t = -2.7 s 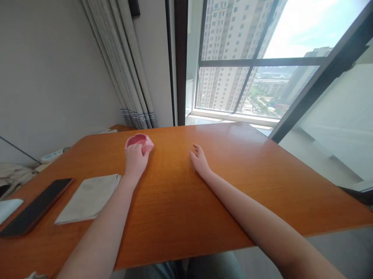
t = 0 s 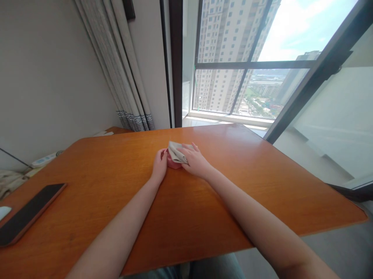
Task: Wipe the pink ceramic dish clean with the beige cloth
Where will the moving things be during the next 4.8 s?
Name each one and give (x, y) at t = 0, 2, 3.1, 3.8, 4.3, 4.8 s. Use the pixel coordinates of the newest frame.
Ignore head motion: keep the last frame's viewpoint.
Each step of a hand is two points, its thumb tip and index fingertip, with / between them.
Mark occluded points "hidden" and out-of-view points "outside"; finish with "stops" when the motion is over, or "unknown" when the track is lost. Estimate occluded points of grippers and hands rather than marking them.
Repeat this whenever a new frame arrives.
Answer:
pink ceramic dish: (173, 159) (171, 147) (174, 148) (172, 149) stops
beige cloth: (178, 153) (178, 159) (180, 160) (179, 162) stops
left hand: (166, 152)/(166, 150) (171, 154)/(166, 147) (173, 156)/(169, 149) (174, 155)/(163, 146) (172, 153)/(159, 142) (167, 155)/(164, 145)
right hand: (183, 160)/(178, 150) (178, 161)/(175, 161) (180, 160)/(179, 161) (179, 163)/(176, 162) (179, 161)/(178, 162) (178, 165)/(176, 164)

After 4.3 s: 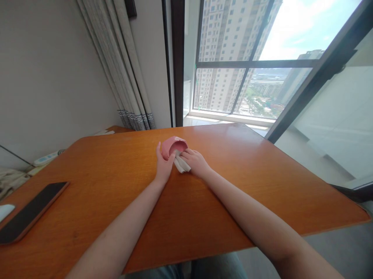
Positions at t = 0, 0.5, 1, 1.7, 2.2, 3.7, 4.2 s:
beige cloth: (181, 161) (181, 164) (178, 163) (182, 163) (183, 163) (192, 156) (179, 158)
left hand: (175, 152)/(161, 142) (169, 154)/(166, 144) (170, 153)/(167, 149) (174, 153)/(171, 145) (171, 153)/(169, 146) (171, 152)/(170, 147) (168, 149)/(163, 147)
right hand: (181, 160)/(180, 161) (180, 164)/(179, 164) (179, 162)/(178, 163) (182, 161)/(182, 162) (182, 162)/(182, 162) (184, 157)/(181, 149) (178, 164)/(174, 150)

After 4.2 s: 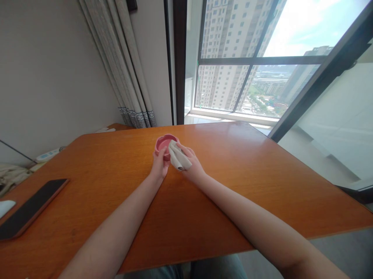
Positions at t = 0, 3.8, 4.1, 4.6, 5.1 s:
pink ceramic dish: (167, 146) (179, 149) (177, 147) (185, 153) (184, 148)
beige cloth: (179, 157) (198, 146) (193, 151) (200, 145) (199, 144)
left hand: (167, 147)/(163, 145) (170, 146)/(176, 143) (171, 146)/(177, 144) (175, 147)/(180, 147) (177, 148)/(181, 146)
right hand: (178, 163)/(173, 149) (194, 142)/(193, 140) (185, 148)/(184, 147) (194, 145)/(192, 143) (191, 146)/(190, 141)

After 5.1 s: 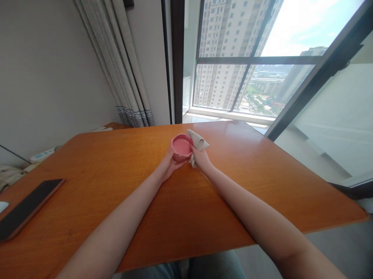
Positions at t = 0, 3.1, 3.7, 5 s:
pink ceramic dish: (182, 147) (177, 151) stops
left hand: (175, 147)/(179, 145) (172, 150)/(172, 147) (168, 149)/(169, 148) (167, 147)/(169, 144)

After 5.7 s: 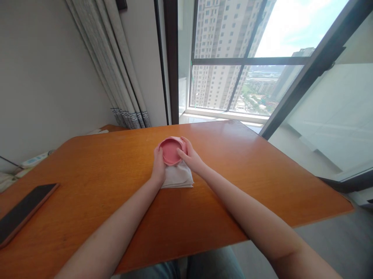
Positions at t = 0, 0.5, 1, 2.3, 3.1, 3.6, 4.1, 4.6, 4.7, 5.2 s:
pink ceramic dish: (172, 150) (214, 141) (218, 143) stops
beige cloth: (177, 174) (177, 174) (177, 174) (180, 172) (233, 167) (233, 171) (236, 171) stops
left hand: (160, 147)/(163, 144) (183, 162)/(184, 162) (183, 163)/(185, 164) (171, 159)/(168, 160) (174, 161)/(174, 159) (174, 163)/(175, 159) (174, 165)/(178, 161) (174, 165)/(178, 161) (174, 166)/(178, 161) (177, 164)/(178, 163)
right hand: (180, 147)/(180, 139) (222, 137)/(218, 137) (228, 139)/(223, 141) (188, 156)/(186, 149) (240, 179)/(233, 174) (217, 165)/(212, 164) (175, 161)/(169, 154) (174, 162)/(168, 158) (174, 162)/(168, 157) (213, 147)/(215, 143)

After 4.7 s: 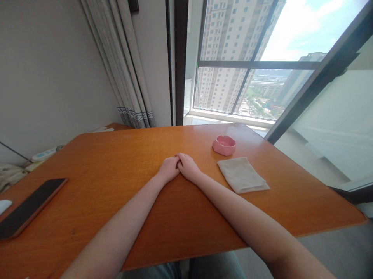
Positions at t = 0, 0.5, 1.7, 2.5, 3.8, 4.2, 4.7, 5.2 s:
pink ceramic dish: (224, 145) (224, 144) (110, 148) (106, 155) (106, 156) (106, 156) (106, 156) hidden
beige cloth: (242, 174) (242, 174) (242, 174) (227, 174) (84, 193) stops
left hand: (179, 166)/(183, 162) (182, 165)/(183, 164) (120, 152)/(116, 151) (121, 153)/(118, 145) (121, 184)/(120, 180) (183, 166)/(186, 161) (182, 167)/(186, 164) unknown
right hand: (179, 162)/(173, 158) (218, 150)/(220, 146) (187, 160)/(183, 153) (217, 168)/(216, 167) (185, 162)/(180, 158) (184, 163)/(176, 156) (183, 163)/(175, 158) (179, 165)/(175, 153)

